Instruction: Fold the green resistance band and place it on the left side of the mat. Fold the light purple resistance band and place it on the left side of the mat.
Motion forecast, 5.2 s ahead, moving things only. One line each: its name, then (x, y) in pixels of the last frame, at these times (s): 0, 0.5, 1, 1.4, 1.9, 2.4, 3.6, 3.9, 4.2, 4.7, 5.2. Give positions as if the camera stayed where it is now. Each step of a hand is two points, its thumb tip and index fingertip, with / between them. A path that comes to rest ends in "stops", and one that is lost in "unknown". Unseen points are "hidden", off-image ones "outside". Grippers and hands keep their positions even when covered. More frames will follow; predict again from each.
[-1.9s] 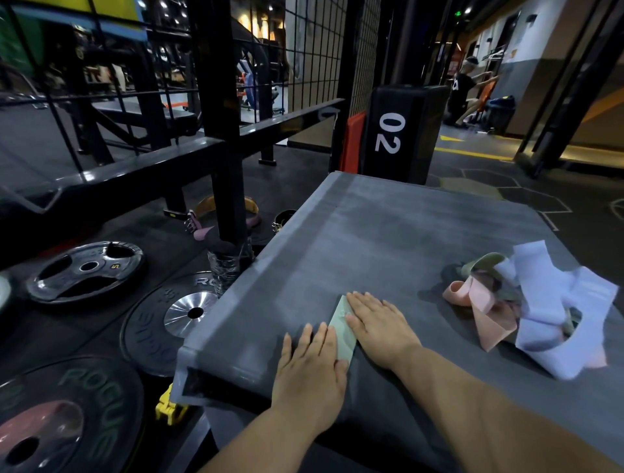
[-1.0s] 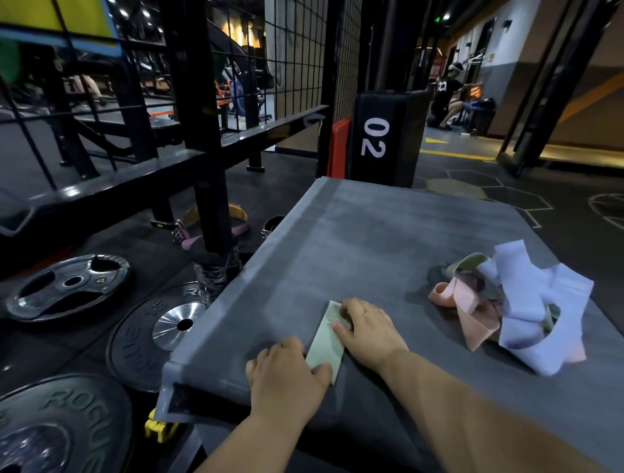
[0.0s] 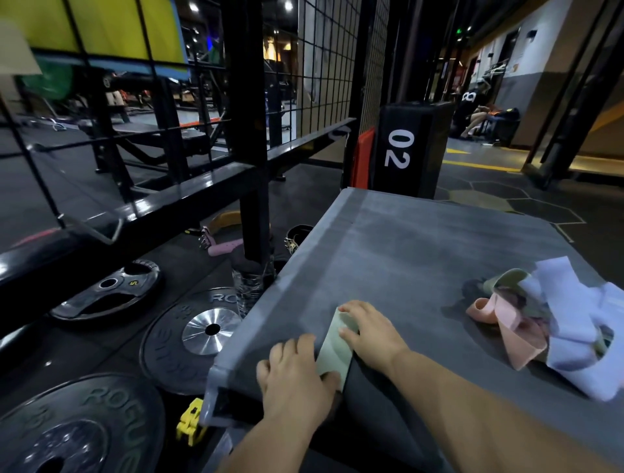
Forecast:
light purple resistance band: (566, 298) (566, 298) (566, 298) (566, 298) (566, 298) (566, 298) (566, 298) (569, 309) (556, 308) (582, 322) (506, 371)
light purple resistance band: (605, 351) (605, 351) (605, 351) (605, 351) (605, 351) (605, 351) outside outside outside outside outside
left hand: (337, 363)/(314, 332) (332, 371)/(322, 331) (337, 364)/(322, 334) (334, 364)/(323, 331) (403, 376)/(389, 371) (583, 403)/(565, 383) (572, 349)/(560, 337) (588, 341)/(563, 325) (576, 323)/(550, 314) (583, 337)/(580, 326) (465, 396)/(484, 392)
right hand: (341, 326)/(338, 305) (343, 325)/(338, 303) (342, 327)/(337, 305) (342, 325)/(337, 304) (419, 360)/(411, 341) outside outside outside outside outside (608, 400)/(593, 375)

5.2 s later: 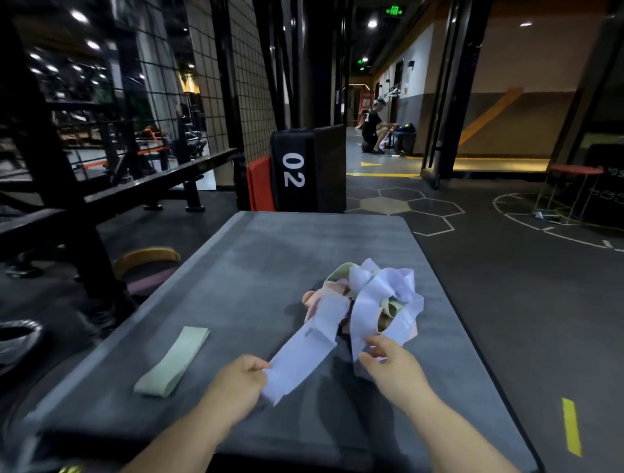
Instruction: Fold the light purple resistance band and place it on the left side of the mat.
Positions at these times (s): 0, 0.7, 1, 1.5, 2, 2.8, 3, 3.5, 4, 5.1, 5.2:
light purple resistance band: (305, 349) (297, 367) (297, 371) (334, 374) (343, 404) (333, 398) (333, 399) (336, 399) (351, 396) (367, 403) (368, 403)
left hand: (257, 377)/(272, 371) (256, 397)/(262, 381) (253, 392)/(254, 380) (263, 372)/(251, 378) (273, 373)/(257, 378) (267, 388)/(251, 382) (265, 386)/(253, 378) (333, 387)/(329, 370) (334, 413)/(332, 361) (326, 423)/(326, 385) (327, 422)/(328, 384)
right hand: (362, 352)/(362, 336) (322, 360)/(309, 346) (343, 343)/(331, 343) (420, 347)/(417, 335) (441, 419)/(426, 411) (408, 412)/(404, 395) (405, 404)/(405, 393) (332, 376)/(332, 388) (365, 379)/(361, 371) (398, 388)/(401, 380) (400, 390)/(406, 383)

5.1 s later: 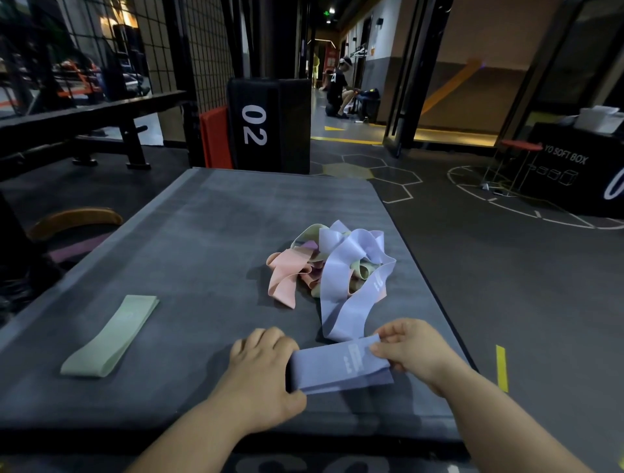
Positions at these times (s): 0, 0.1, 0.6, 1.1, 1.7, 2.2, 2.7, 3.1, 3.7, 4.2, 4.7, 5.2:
light purple resistance band: (339, 366) (340, 365) (341, 370) (341, 371) (344, 370) (368, 351) (372, 363) (372, 364) stops
left hand: (299, 391)/(298, 351) (300, 390)/(299, 349) (302, 389)/(302, 348) (308, 369)/(300, 348) (303, 369)/(294, 366) (328, 362)/(336, 359) (331, 382)/(342, 384) (349, 375)/(349, 356) (341, 374)/(344, 342) (341, 375)/(338, 355) (337, 363)/(333, 359) (331, 368)/(318, 350)
right hand: (371, 349)/(374, 341) (374, 351)/(378, 343) (375, 361)/(383, 351) (380, 360)/(381, 344) (382, 359)/(382, 346) (406, 344)/(402, 340) (407, 351)/(405, 340) (413, 353)/(387, 322) (416, 356)/(392, 325) (403, 344)/(391, 327) (407, 341)/(391, 326) (410, 345)/(419, 358)

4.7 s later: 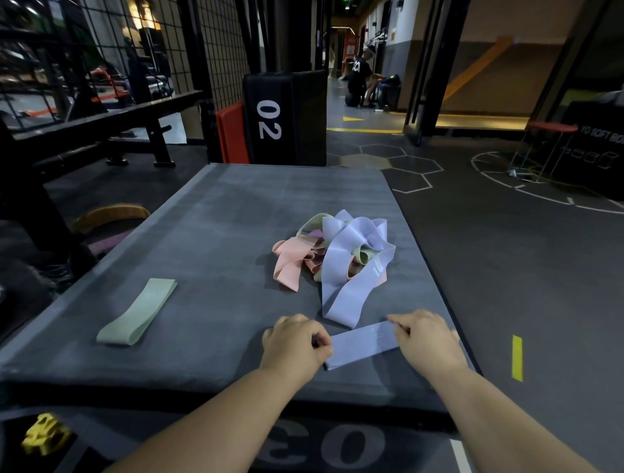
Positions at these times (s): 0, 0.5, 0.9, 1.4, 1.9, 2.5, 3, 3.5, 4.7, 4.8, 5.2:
light purple resistance band: (362, 343) (362, 342) (363, 342) (359, 327) (276, 305) (144, 291) (115, 304) (124, 308) (120, 305) (120, 301) (128, 304)
left hand: (332, 339)/(328, 336) (327, 344)/(317, 329) (325, 346)/(316, 330) (327, 343)/(320, 341) (244, 328)/(234, 326) (97, 306)/(93, 319) (61, 315)/(59, 319) (75, 324)/(70, 327) (59, 312)/(48, 300) (67, 303)/(58, 289) (119, 336)/(117, 343)
right hand: (401, 322)/(387, 308) (403, 325)/(412, 337) (408, 337)/(409, 341) (397, 317)/(391, 314) (308, 285)/(302, 285) (173, 265)/(161, 263) (142, 273)/(129, 278) (145, 277)/(133, 279) (129, 268)/(128, 259) (125, 271)/(120, 263) (122, 296)/(119, 275)

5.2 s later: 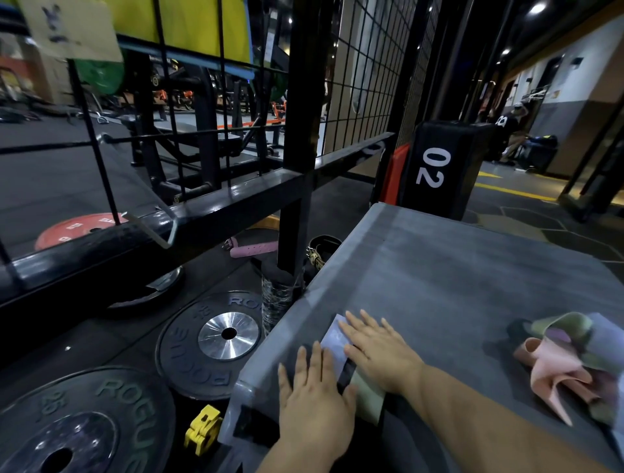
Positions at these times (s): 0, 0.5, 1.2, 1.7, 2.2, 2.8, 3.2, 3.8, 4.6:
light purple resistance band: (335, 347) (335, 345) (344, 334) (333, 352) stops
light purple resistance band: (612, 366) (612, 366) (612, 366) (612, 366) (612, 366) outside outside outside (580, 467)
left hand: (355, 399)/(331, 395) (355, 386)/(326, 357) (382, 365)/(358, 328) outside/(534, 433) outside outside outside (574, 465)/outside (540, 434)/(519, 454)
right hand: (347, 343)/(339, 316) (348, 341)/(342, 315) (407, 344)/(402, 334) outside outside outside outside outside outside

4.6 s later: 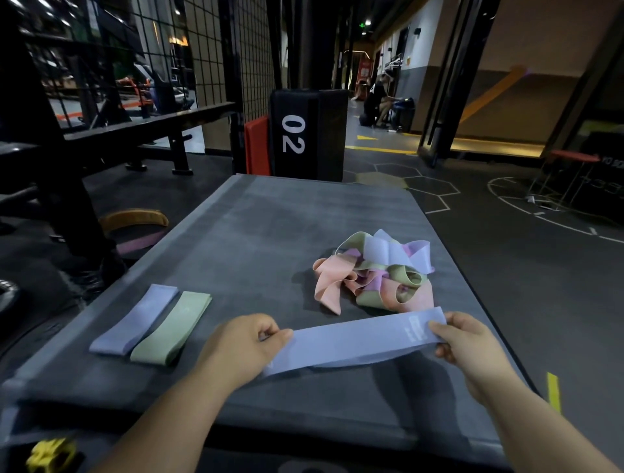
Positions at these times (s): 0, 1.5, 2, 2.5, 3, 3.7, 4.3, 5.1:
light purple resistance band: (353, 342) (357, 358) (354, 338) (345, 351) (339, 362) (344, 365) (351, 366) (372, 356)
left hand: (288, 326)/(269, 345) (272, 345)/(267, 327) (273, 339)/(273, 338) (267, 344)/(255, 334) (251, 348)/(240, 347) (256, 351)/(245, 353) (343, 340)/(333, 323) (351, 367)/(345, 324)
right hand: (430, 325)/(427, 329) (445, 350)/(445, 352) (459, 337)/(449, 344) (437, 356)/(440, 346) (427, 361)/(433, 345) (434, 365)/(434, 351) (362, 342)/(354, 332) (401, 344)/(393, 334)

